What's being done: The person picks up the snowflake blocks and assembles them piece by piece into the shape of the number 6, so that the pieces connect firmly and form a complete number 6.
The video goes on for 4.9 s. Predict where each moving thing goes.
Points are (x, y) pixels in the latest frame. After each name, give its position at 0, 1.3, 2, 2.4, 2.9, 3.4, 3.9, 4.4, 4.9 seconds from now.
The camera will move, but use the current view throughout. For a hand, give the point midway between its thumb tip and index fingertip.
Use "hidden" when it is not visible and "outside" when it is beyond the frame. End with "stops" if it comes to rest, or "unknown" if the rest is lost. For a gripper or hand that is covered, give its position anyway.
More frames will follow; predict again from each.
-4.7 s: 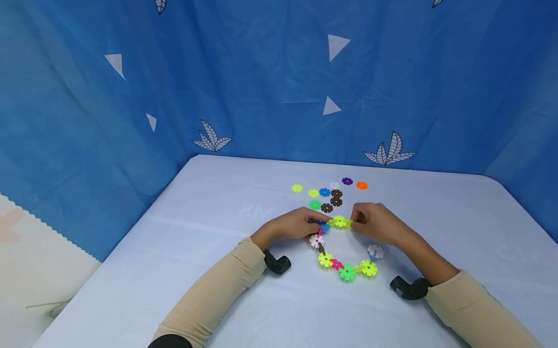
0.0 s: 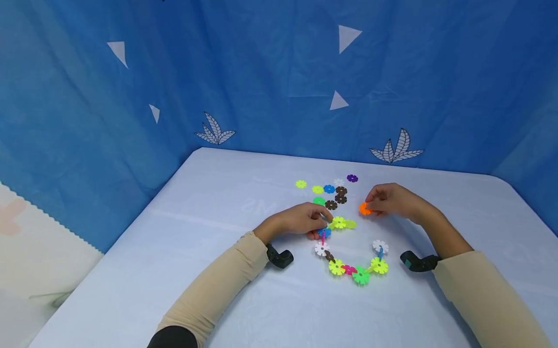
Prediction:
orange snowflake block: (365, 209) (358, 225) (349, 227) (347, 228) (343, 227) (341, 227) (339, 227) (339, 226) (336, 222)
white snowflake block: hidden hidden hidden hidden hidden hidden (329, 215) (337, 215) (345, 217)
brown snowflake block: (331, 205) (331, 205) (331, 205) (331, 205) (331, 205) (336, 206) (340, 207) (345, 207) (346, 209)
right hand: (368, 208) (358, 225) (349, 226) (347, 228) (343, 226) (327, 211) (330, 216) (338, 219) (351, 220)

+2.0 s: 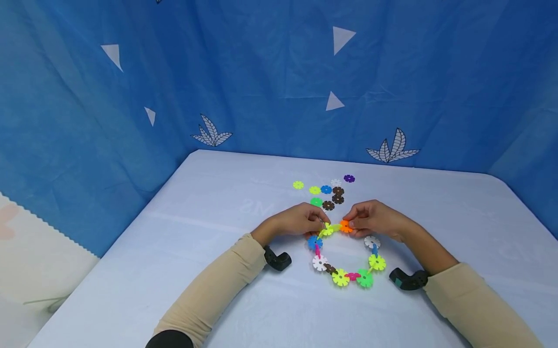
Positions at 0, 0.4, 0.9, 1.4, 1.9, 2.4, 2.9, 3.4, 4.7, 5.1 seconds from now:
orange snowflake block: (346, 227) (344, 228) (340, 227) (338, 228) (336, 227) (336, 226) (334, 223) (333, 224) (326, 227) (325, 228)
white snowflake block: hidden hidden hidden hidden (327, 216) (334, 215) (342, 217) (345, 220) (335, 226) (334, 227)
brown snowflake block: (328, 205) (328, 205) (328, 205) (332, 206) (337, 207) (342, 208) stops
right hand: (346, 226) (344, 228) (341, 226) (325, 212) (327, 217) (336, 219) (348, 220) (350, 226) (339, 230) (338, 231)

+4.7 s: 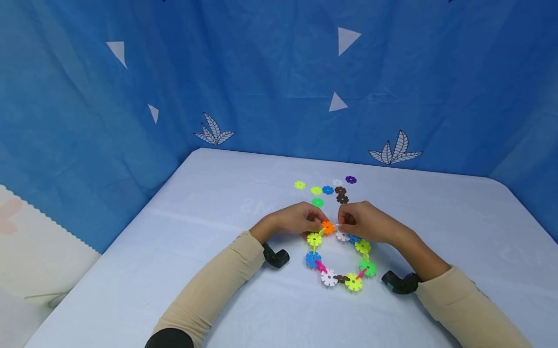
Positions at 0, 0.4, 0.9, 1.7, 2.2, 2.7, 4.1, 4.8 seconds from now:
right hand: (340, 231) (339, 232) (344, 231) (352, 227) (350, 224) (349, 226) (347, 223) (354, 218)

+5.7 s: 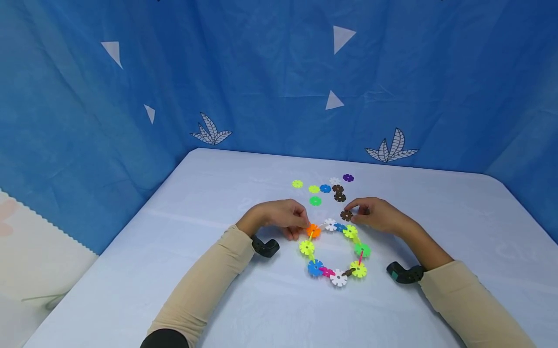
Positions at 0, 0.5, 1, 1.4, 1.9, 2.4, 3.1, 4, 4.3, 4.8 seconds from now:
brown snowflake block: (346, 215) (348, 218) (350, 220) (352, 219) (340, 221) (336, 224) (335, 226) (330, 219) stops
left hand: (308, 228) (323, 217) (320, 227) (321, 229) (324, 227) (325, 228) (326, 229) (322, 224) stops
right hand: (349, 218) (350, 220) (351, 224) (354, 223) (344, 222) (341, 227) (337, 228) (342, 200) (342, 201) (346, 204)

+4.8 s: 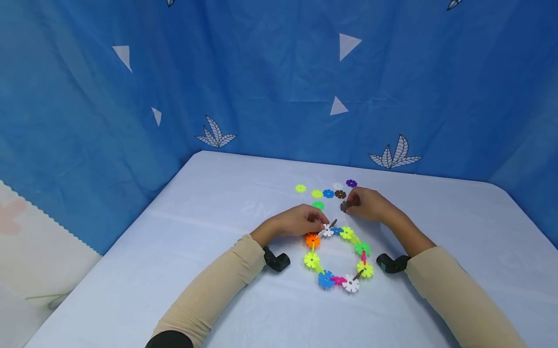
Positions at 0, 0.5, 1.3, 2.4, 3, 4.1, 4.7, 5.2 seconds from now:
brown snowflake block: (344, 207) (340, 219) (338, 220) stops
brown snowflake block: (340, 194) (340, 194) (340, 194) (340, 194) (340, 194) (338, 197) (345, 210) (341, 215)
left hand: (327, 228) (326, 229) (327, 229) (326, 228) (326, 217) (333, 221) stops
right hand: (349, 209) (346, 216) (342, 218) (340, 218) (347, 201) (340, 200) (348, 209) (345, 215)

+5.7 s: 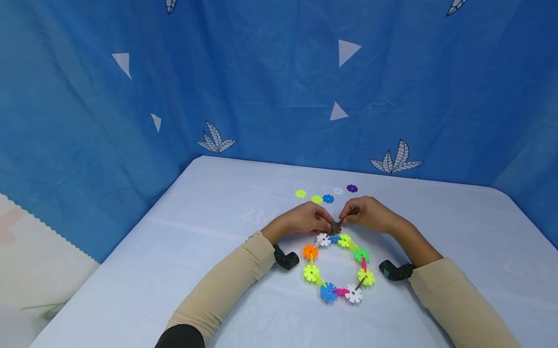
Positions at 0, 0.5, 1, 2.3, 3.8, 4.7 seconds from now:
purple snowflake block: (352, 189) (352, 189) (352, 189) (352, 189) (346, 214) (337, 217)
right hand: (343, 223) (344, 224) (343, 224) (353, 194) (348, 213) (339, 217)

